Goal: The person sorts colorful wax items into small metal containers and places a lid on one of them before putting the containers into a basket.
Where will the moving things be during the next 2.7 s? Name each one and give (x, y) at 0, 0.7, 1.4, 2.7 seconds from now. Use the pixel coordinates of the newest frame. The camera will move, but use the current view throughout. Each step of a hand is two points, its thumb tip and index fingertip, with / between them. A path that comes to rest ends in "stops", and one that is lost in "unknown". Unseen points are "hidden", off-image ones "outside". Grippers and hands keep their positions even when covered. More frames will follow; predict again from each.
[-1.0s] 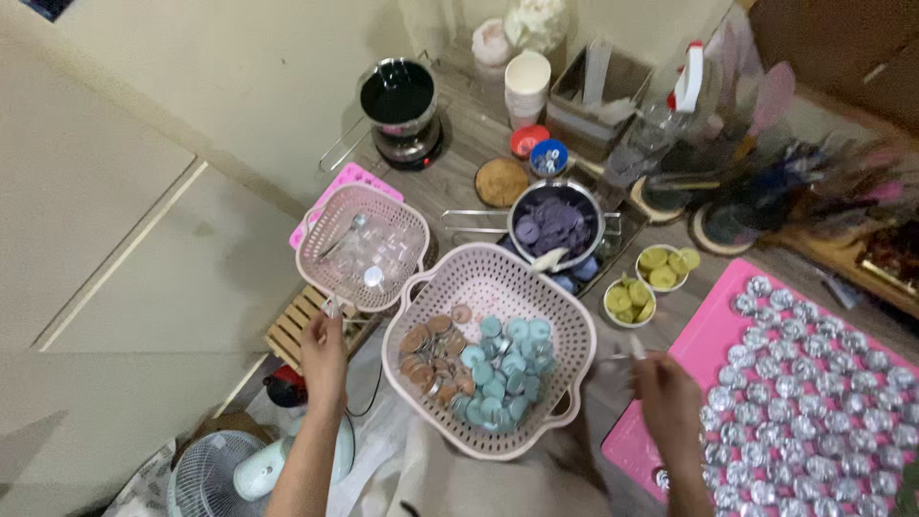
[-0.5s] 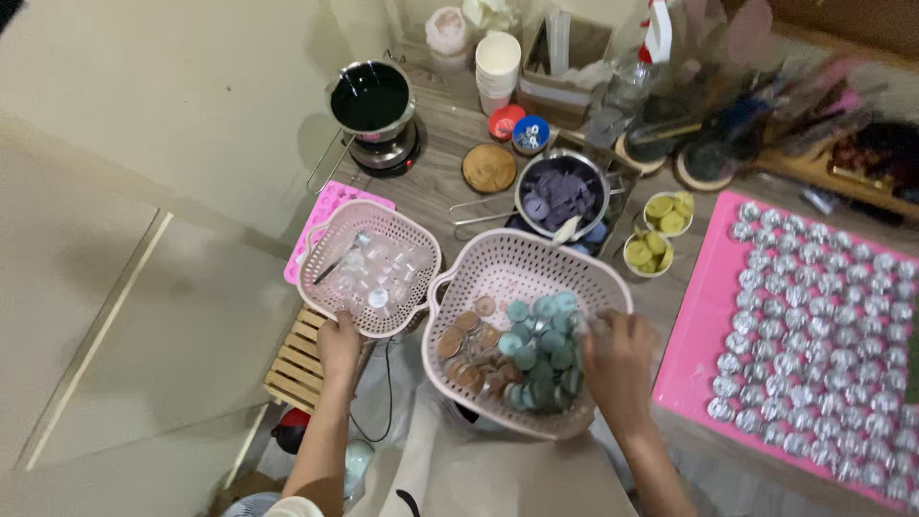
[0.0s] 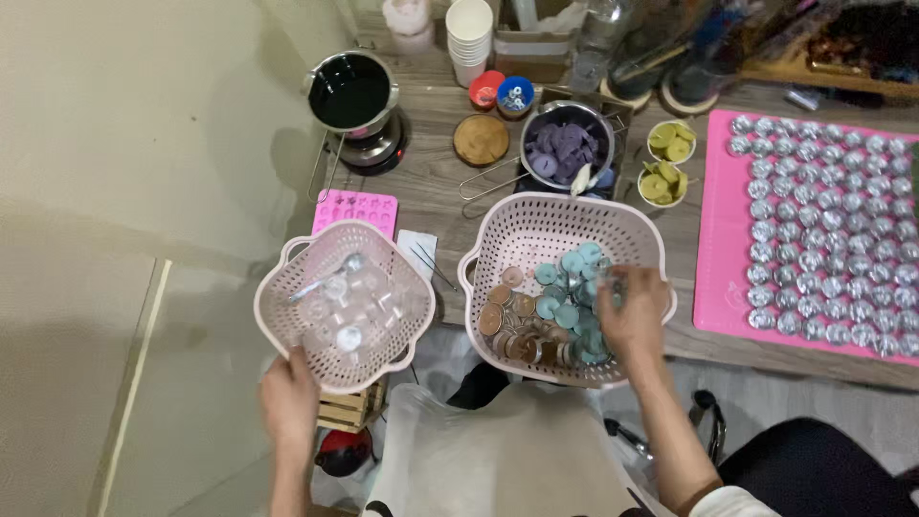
small pink perforated basket: (345, 306) (547, 287) (542, 267) (537, 273)
left hand: (296, 345)/(305, 363) (488, 283)/(480, 290) (459, 311)/(435, 297) (520, 371)/(523, 353)
right hand: (605, 288)/(617, 268) (653, 334)/(640, 359) (656, 306)/(644, 312) (528, 238)/(524, 221)

